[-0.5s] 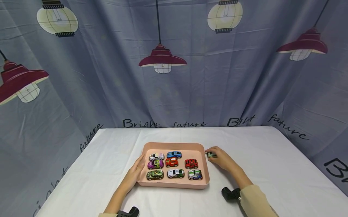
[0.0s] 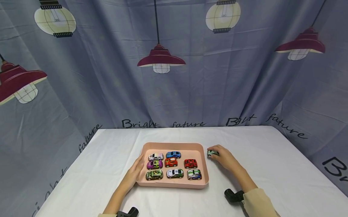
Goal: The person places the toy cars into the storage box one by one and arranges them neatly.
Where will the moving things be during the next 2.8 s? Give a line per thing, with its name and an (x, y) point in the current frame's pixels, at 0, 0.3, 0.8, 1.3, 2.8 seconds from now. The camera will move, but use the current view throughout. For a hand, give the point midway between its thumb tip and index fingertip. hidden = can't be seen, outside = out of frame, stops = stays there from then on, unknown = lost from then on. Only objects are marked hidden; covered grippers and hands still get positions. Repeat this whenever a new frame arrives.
mint green toy car: (213, 154) (208, 149) (192, 151) (190, 155) (190, 155)
right hand: (213, 152) (208, 149) (192, 151) (190, 156) (244, 154)

